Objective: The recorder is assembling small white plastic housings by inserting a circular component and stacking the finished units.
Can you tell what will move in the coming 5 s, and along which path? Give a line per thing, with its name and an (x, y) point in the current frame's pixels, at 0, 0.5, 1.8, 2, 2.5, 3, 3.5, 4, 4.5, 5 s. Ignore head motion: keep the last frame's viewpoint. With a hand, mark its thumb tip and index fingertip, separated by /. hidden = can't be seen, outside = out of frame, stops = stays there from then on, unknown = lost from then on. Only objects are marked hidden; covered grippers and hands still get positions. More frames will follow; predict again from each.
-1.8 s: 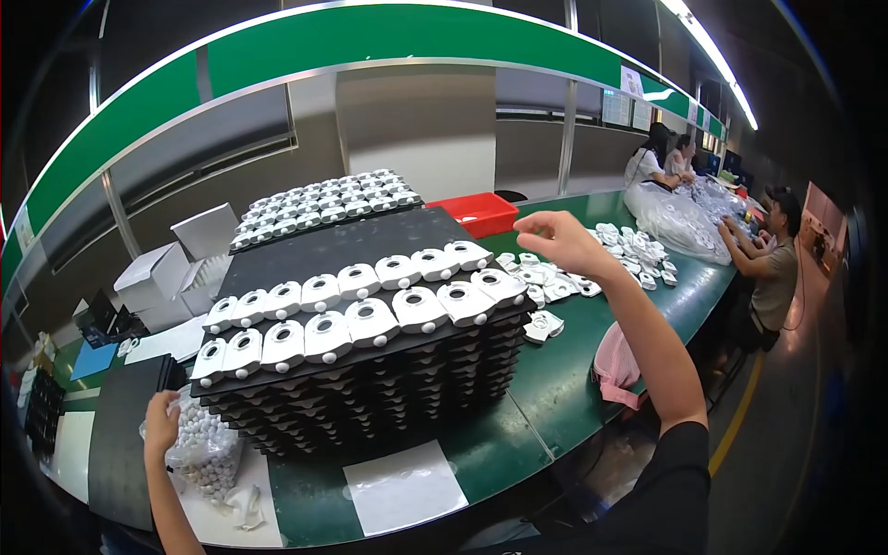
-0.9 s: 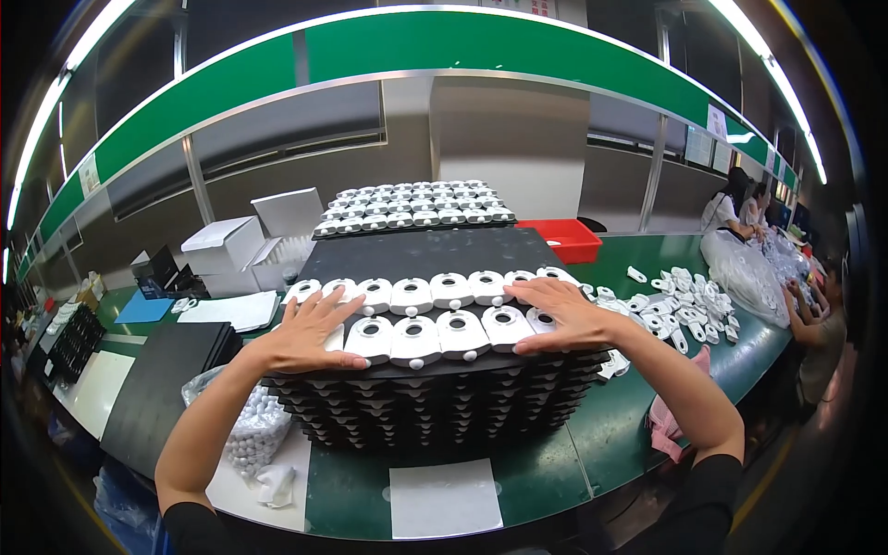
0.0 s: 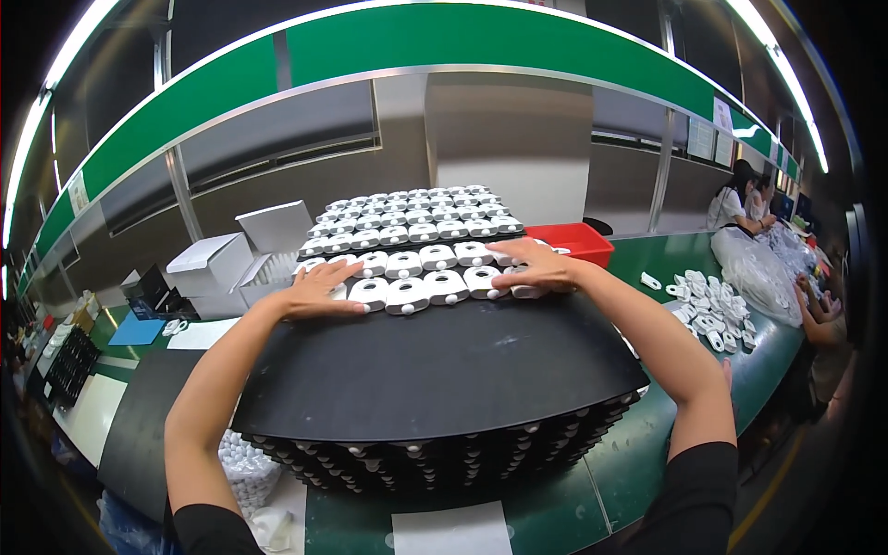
pile of white housings: (635, 337) (635, 337) (635, 337) (635, 337) (635, 337) (635, 337) (635, 337) (645, 345) (620, 348) (624, 355)
right hand: (499, 281)/(496, 244) (551, 254)/(551, 245) (567, 291)/(566, 275) (544, 310)/(537, 293) (569, 298)/(563, 281) (607, 293)/(602, 279) (596, 357)/(595, 332) (602, 394)/(605, 374) (659, 322)/(679, 319) (620, 362)/(616, 346)

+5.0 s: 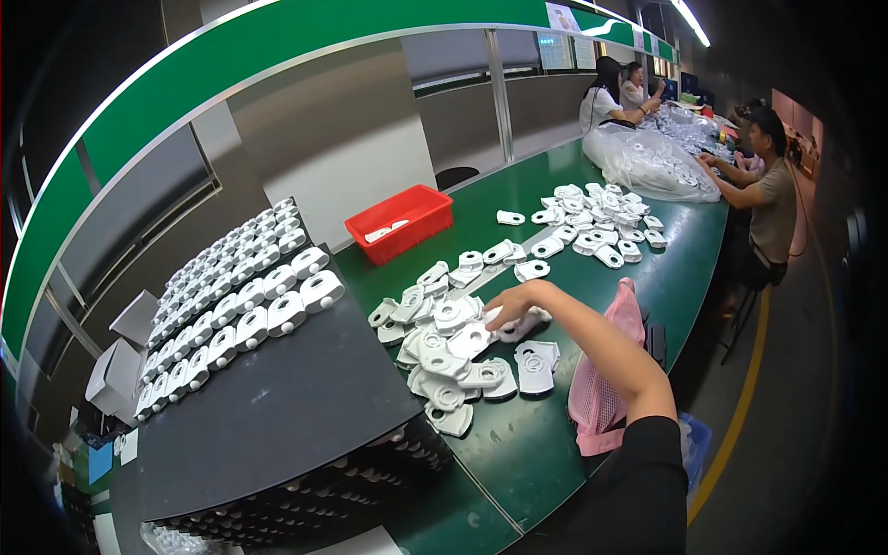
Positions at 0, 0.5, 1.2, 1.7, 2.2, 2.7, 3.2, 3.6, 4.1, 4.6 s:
pile of white housings: (458, 340) (461, 340) (455, 339) (456, 338) (499, 406) stops
white plastic housing: hidden hidden hidden hidden (496, 267) (481, 337) (448, 516) stops
left hand: outside outside outside outside outside outside outside (171, 547)/(156, 526) (144, 505)/(147, 477) (142, 509)/(139, 487)
right hand: (487, 329)/(484, 309) (378, 324)/(376, 303) (430, 290)/(448, 267) (478, 260)/(487, 250) (488, 275)/(502, 265) (497, 334)/(497, 330) (489, 446)/(491, 441) (449, 406)/(460, 355) (434, 403)/(436, 352) (468, 438)/(469, 408)

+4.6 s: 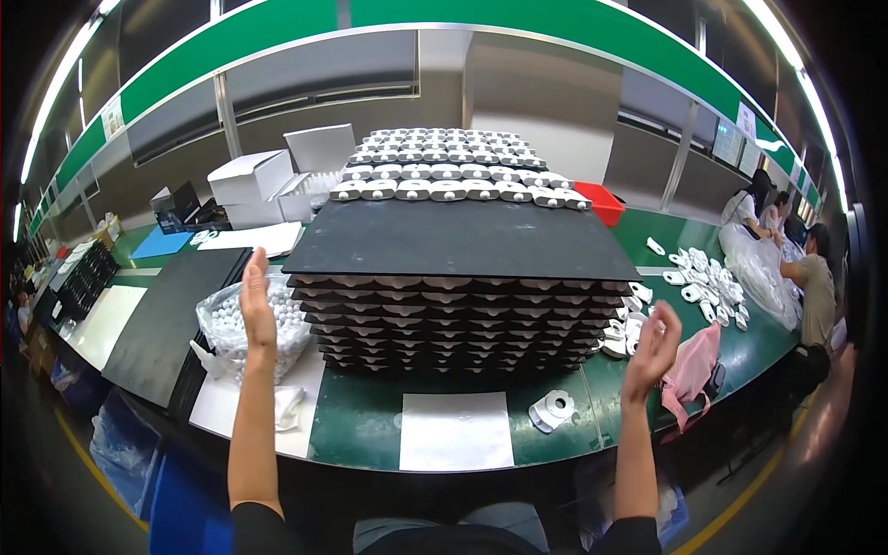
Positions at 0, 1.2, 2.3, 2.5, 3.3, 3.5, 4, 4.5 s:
white plastic housing: (552, 411) (572, 390) (549, 382) (536, 384) (476, 408) (481, 407) (499, 400) (514, 389)
handful of small white round caps: hidden hidden (249, 321) (344, 397) (439, 384) (440, 387) (447, 388) (453, 394)
left hand: (262, 268)/(270, 251) (284, 323)/(258, 302) (245, 310)/(252, 299) (340, 381)/(350, 372) (449, 373)/(454, 368) (446, 372)/(452, 369) (456, 379)/(463, 369) (466, 388)/(473, 383)
right hand: (639, 324)/(647, 306) (581, 407)/(587, 399) (561, 389)/(563, 384) (547, 391)/(548, 385) (491, 411)/(491, 407) (493, 411)/(493, 405) (501, 405)/(501, 398) (514, 395)/(510, 386)

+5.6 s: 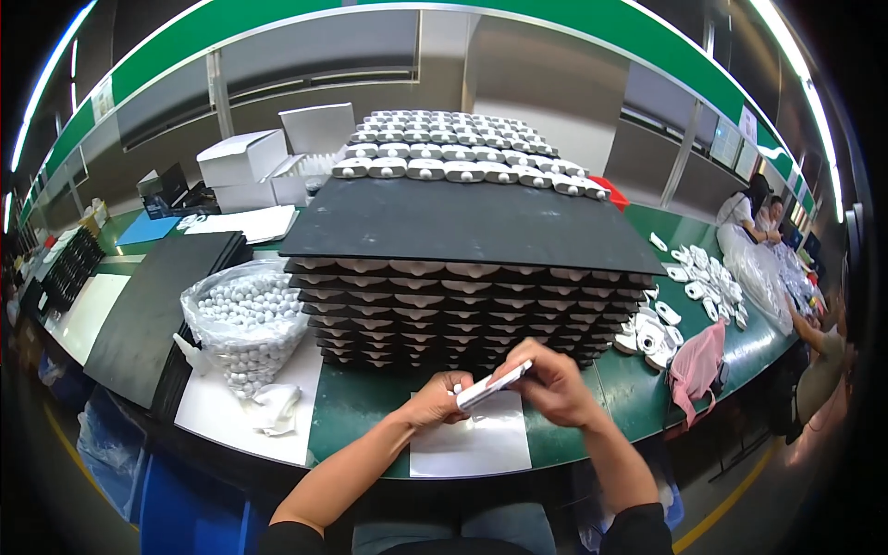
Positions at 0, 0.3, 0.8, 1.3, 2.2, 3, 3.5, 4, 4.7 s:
white plastic housing: (493, 384) (386, 180) (342, 192) stops
white plastic housing: hidden hidden hidden hidden (615, 403) (492, 404) (483, 414) (531, 386) (522, 393)
left hand: (482, 404)/(470, 404) (467, 363)/(476, 376) (462, 376)/(481, 371) (454, 355)/(460, 375) (463, 375)/(472, 357) (463, 369)/(471, 362) (467, 378)/(473, 366) (489, 402)/(487, 393) (489, 409)/(483, 404)
right hand: (512, 380)/(508, 371) (418, 184)/(421, 156) (365, 180)/(374, 180) (689, 223)/(688, 212) (616, 405)/(625, 387) (507, 410)/(507, 403) (501, 415)/(500, 406) (531, 390)/(525, 383) (524, 394)/(520, 392)

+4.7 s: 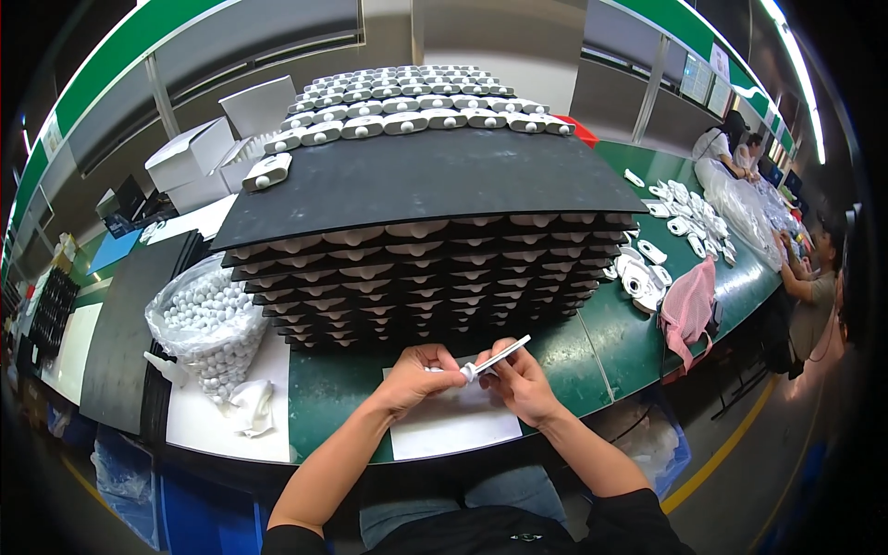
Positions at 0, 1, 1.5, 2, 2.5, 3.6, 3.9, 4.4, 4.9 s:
white plastic housing: (497, 358) (312, 163) stops
white plastic housing: hidden hidden hidden hidden (625, 284) (488, 364) (468, 372) (473, 373) (504, 356)
handful of small white round caps: (438, 369) (426, 369) (422, 364) (426, 359) (422, 356) (428, 357) (423, 355) (422, 354) (429, 357)
left hand: (464, 379)/(457, 373) (439, 347)/(447, 343) (429, 339)/(441, 341) (434, 352)/(441, 337) (433, 350)/(436, 335) (435, 345)/(440, 335) (431, 341)/(439, 331) (430, 342)/(437, 328) (441, 352)/(443, 346)
right hand: (499, 357)/(495, 356) (333, 142)/(339, 147) (687, 170)/(678, 151) (630, 275)/(648, 268) (630, 298)/(631, 279) (510, 371)/(504, 362) (485, 374)/(483, 368) (490, 375)/(489, 367) (506, 361)/(502, 354)

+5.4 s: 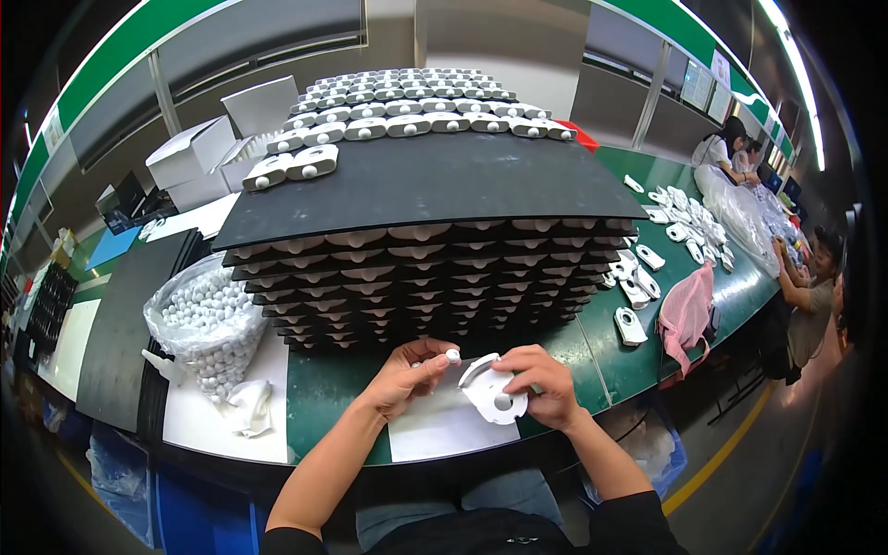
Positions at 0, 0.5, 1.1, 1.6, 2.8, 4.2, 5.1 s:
white plastic housing: (493, 390) (507, 346) (496, 351) (432, 336) (362, 155) stops
white plastic housing: (630, 326) (630, 326) (630, 326) (630, 326) (630, 326) (468, 373) (475, 372)
handful of small white round caps: (433, 365) (431, 363) (432, 367) (427, 370) (417, 373) (422, 360) (428, 356)
left hand: (449, 362)/(454, 353) (456, 366)/(459, 354) (457, 364)/(455, 366) (427, 340)/(455, 346) (429, 358)/(439, 328) (432, 342)/(441, 334) (435, 348)/(443, 333)
right hand: (511, 391)/(510, 387) (508, 357)/(506, 344) (498, 354)/(495, 348) (474, 325)/(461, 314) (669, 234)/(670, 223) (484, 378)/(481, 371) (486, 378)/(482, 370)

